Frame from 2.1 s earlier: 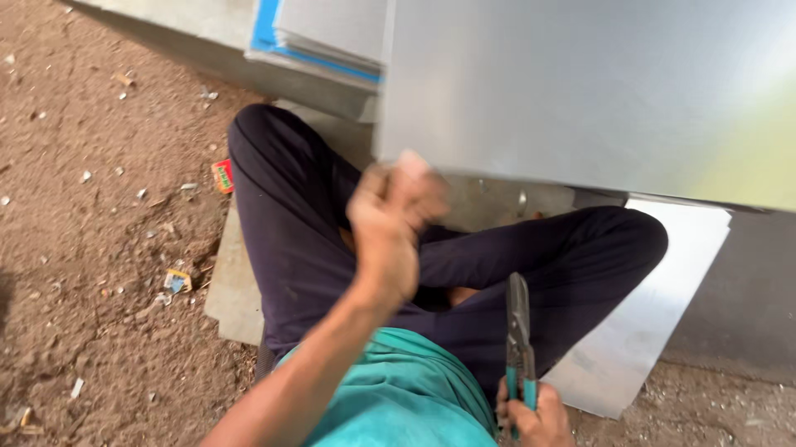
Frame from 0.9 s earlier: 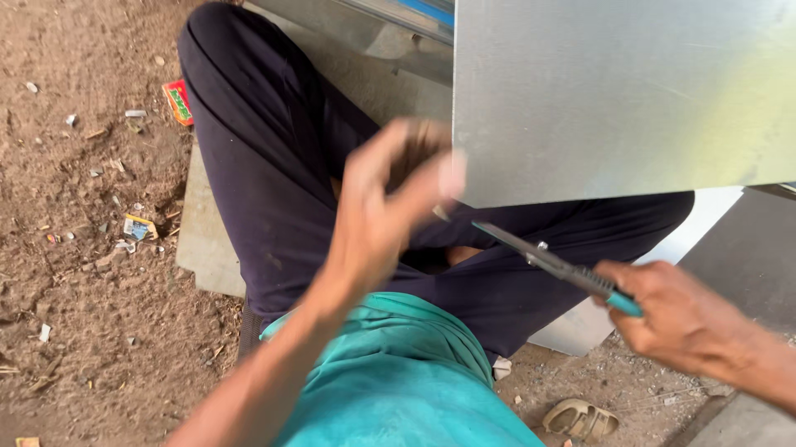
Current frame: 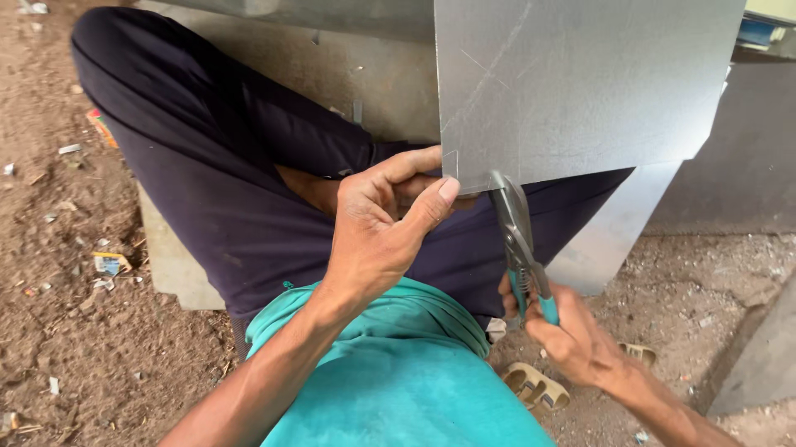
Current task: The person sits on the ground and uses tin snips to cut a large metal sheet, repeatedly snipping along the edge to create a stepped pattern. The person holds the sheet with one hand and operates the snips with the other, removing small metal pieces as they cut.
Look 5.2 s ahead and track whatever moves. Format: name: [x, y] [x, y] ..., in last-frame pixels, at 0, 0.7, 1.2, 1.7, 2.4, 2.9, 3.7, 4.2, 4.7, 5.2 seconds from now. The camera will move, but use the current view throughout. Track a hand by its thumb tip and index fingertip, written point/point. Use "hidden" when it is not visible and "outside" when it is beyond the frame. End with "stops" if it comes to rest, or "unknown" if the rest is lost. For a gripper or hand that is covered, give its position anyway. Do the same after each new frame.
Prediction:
tin snips with teal handles: [521, 255] [530, 247] [554, 267] [551, 244] [500, 261] [426, 223] [517, 252] [521, 232] [525, 221] [543, 243]
large metal sheet: [578, 84] [573, 92] [406, 56] [403, 83] [482, 36] [457, 32] [436, 58] [378, 33] [382, 34] outside
left hand: [447, 191]/[455, 162] [442, 117]/[444, 134] [570, 156]/[566, 159] [572, 162]/[569, 158] [369, 173]/[354, 133] [340, 192]/[316, 126] [436, 114]/[433, 109] [544, 168]/[540, 155] [555, 163]/[547, 156] [540, 166]/[529, 160]
right hand: [532, 328]/[509, 293] [555, 305]/[548, 299] [527, 340]/[512, 307] [531, 315]/[514, 294] [526, 344]/[486, 286] [457, 315]/[421, 264] [503, 324]/[478, 286] [482, 305]/[474, 249] [488, 272]/[481, 272] [506, 295]/[496, 295]

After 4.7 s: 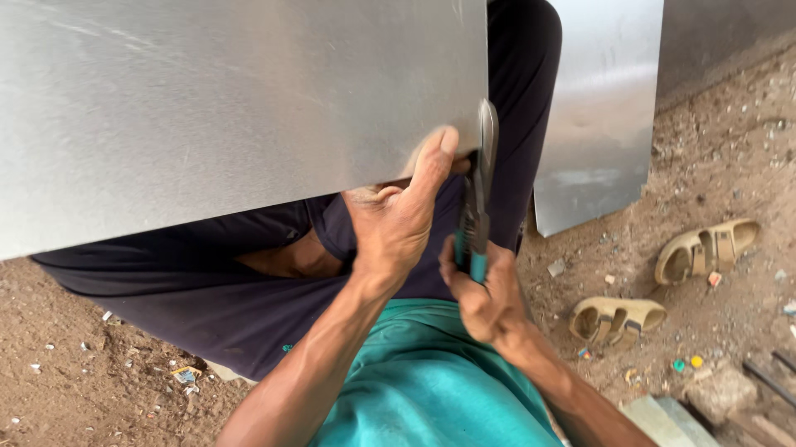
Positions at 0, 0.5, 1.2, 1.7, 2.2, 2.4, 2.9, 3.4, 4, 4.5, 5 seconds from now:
tin snips with teal handles: [478, 199] [510, 212] [428, 171] [435, 195] [454, 180] [446, 196] [337, 197] [343, 169] [473, 189] [428, 211] [447, 197]
large metal sheet: [249, 102] [209, 62] [567, 71] [637, 51] [596, 31] stops
large metal sheet: hidden hidden outside outside outside outside [7, 98] outside [8, 83] [271, 52] [257, 79]
left hand: [440, 149]/[435, 142] [429, 158]/[417, 156] [555, 249]/[537, 228] [636, 195]/[602, 171] [245, 99]/[169, 42] [60, 219]/[21, 203] [130, 254]/[133, 231] [116, 266]/[107, 285] [81, 169]/[170, 205] [266, 201]/[276, 170] [247, 176]/[264, 181]
right hand: [455, 270]/[455, 269] [491, 282]/[484, 284] [448, 272]/[448, 272] [449, 274]/[443, 257] [472, 245]/[458, 242] [470, 256]/[460, 251] [399, 259]/[363, 224] [399, 189]/[408, 180] [499, 248]/[498, 251] [456, 294]/[438, 262] [490, 252]/[484, 248]

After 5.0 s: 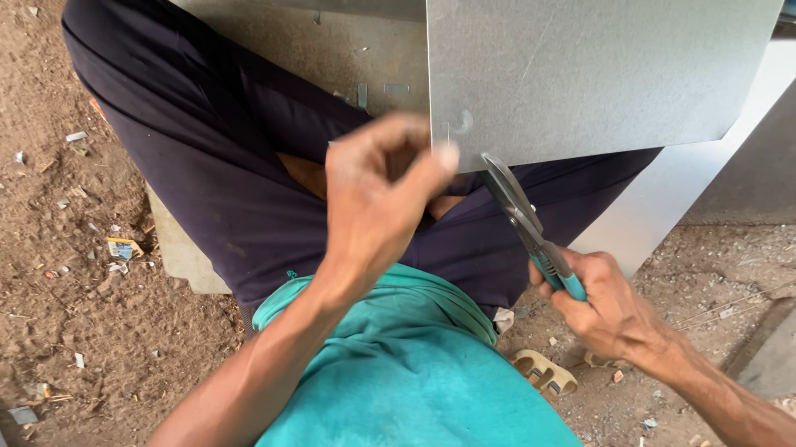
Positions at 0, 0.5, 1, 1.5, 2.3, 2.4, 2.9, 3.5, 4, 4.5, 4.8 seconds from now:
tin snips with teal handles: [531, 231] [554, 251] [562, 236] [501, 282] [454, 202] [456, 201] [491, 204] [540, 209] [549, 205] [561, 228] [539, 201]
large metal sheet: [591, 77] [455, 10] [475, 59] [441, 57] [375, 6] [375, 5] outside outside [451, 11] outside outside
left hand: [457, 139]/[453, 148] [562, 143]/[554, 144] [580, 157]/[569, 139] [441, 102]/[432, 117] [360, 164]/[328, 90] [360, 164]/[328, 92] [361, 164]/[346, 77] [565, 129]/[559, 122] [576, 135]/[565, 127] [598, 112]/[568, 114] [540, 89]/[528, 90]
right hand: [555, 295]/[543, 289] [529, 319]/[516, 292] [540, 307]/[523, 287] [517, 342]/[510, 331] [486, 295]/[442, 230] [485, 287]/[449, 241] [513, 273]/[503, 254] [500, 288]/[488, 231] [514, 277]/[497, 259] [546, 280]/[537, 268] [535, 262]/[528, 255]

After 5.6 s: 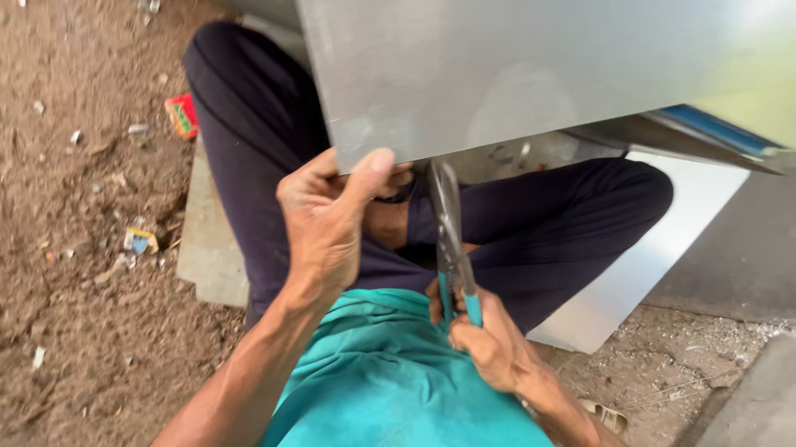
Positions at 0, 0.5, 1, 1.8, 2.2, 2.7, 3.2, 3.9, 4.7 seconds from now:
tin snips with teal handles: [453, 248] [445, 242] [469, 247] [555, 281] [543, 274] [550, 265] [512, 284] [498, 231] [498, 250]
large metal sheet: [535, 62] [477, 73] [506, 99] [459, 135] [437, 139] [436, 137] [488, 79] [487, 68] [491, 75]
left hand: [385, 166]/[388, 159] [383, 154]/[386, 153] [396, 52]/[384, 117] [554, 213]/[546, 207] [534, 220]/[533, 208] [538, 229]/[534, 224] [490, 167]/[468, 154] [415, 172]/[397, 117] [436, 172]/[420, 121]
right hand: [457, 335]/[437, 306] [442, 322]/[426, 288] [476, 317]/[466, 310] [532, 350]/[513, 290] [511, 323]/[504, 309] [516, 320]/[503, 307] [518, 339]/[515, 337] [524, 307]/[487, 256] [498, 323]/[473, 269]

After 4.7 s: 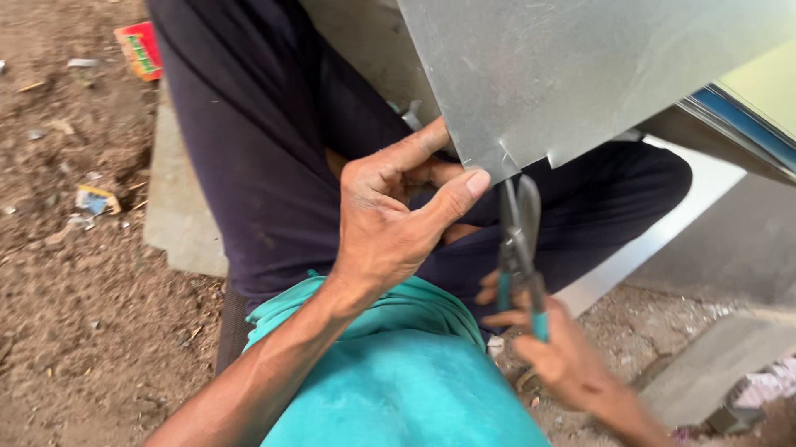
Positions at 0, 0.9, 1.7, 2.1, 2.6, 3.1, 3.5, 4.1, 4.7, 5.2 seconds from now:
tin snips with teal handles: [520, 255] [531, 274] [565, 290] [559, 283] [561, 288] [555, 301] [518, 269] [489, 278] [488, 233] [507, 258]
large metal sheet: [572, 62] [597, 91] [550, 109] [563, 107] [546, 117] [631, 159] [668, 186] [691, 144] [673, 268] [680, 232]
left hand: [478, 179]/[463, 108] [565, 185]/[563, 114] [597, 233]/[573, 229] [630, 246]/[614, 235] [609, 247]/[601, 233] [617, 183]/[607, 167] [542, 198]/[530, 174] [649, 189]/[648, 115] [611, 321]/[629, 270] [666, 114]/[703, 102]
right hand: [515, 339]/[487, 268] [514, 345]/[499, 328] [535, 356]/[525, 305] [526, 342]/[514, 316] [523, 345]/[520, 311] [523, 363]/[512, 322] [520, 351]/[495, 299] [492, 340]/[485, 330] [456, 293]/[444, 291] [476, 312]/[463, 298]

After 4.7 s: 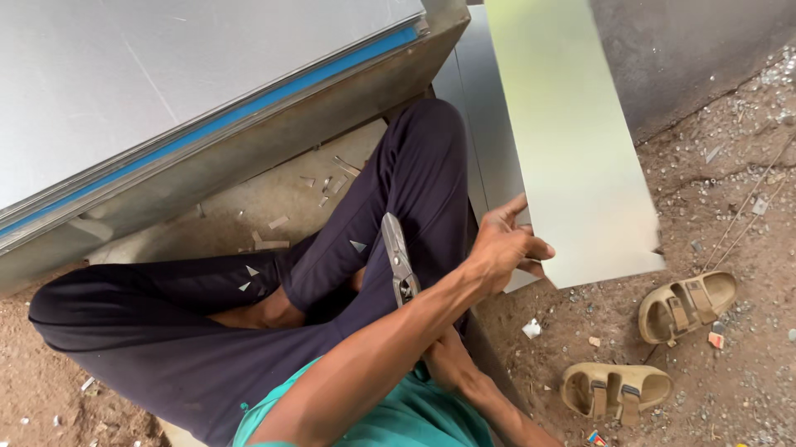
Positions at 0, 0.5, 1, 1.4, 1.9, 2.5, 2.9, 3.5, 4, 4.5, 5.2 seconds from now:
tin snips with teal handles: [402, 267] [427, 274] [405, 271] [327, 270] [301, 288] [392, 276] [394, 259] [403, 253] [418, 246] [407, 255] [406, 251]
large metal sheet: [575, 143] [530, 118] stops
large metal sheet: [149, 68] [149, 68] [79, 199] outside [13, 226] [123, 221] [165, 216] [146, 212] [86, 230] [226, 192] [206, 207]
left hand: [546, 247]/[532, 186] [291, 150]/[294, 125] [140, 273]/[116, 270] [151, 304]/[168, 281] [146, 291]/[166, 274] [248, 224]/[278, 263] [311, 224]/[324, 210] [296, 216]/[306, 205] [281, 226]/[284, 225] [357, 208]/[370, 203] [337, 199]/[352, 189]
right hand: [413, 335]/[411, 339] [436, 338]/[423, 334] [430, 318]/[425, 318] [369, 327]/[355, 308] [318, 360]/[313, 342] [403, 345]/[391, 321] [392, 347]/[383, 290] [400, 317]/[401, 300] [427, 316]/[419, 312] [392, 339]/[379, 314] [395, 343]/[386, 324]

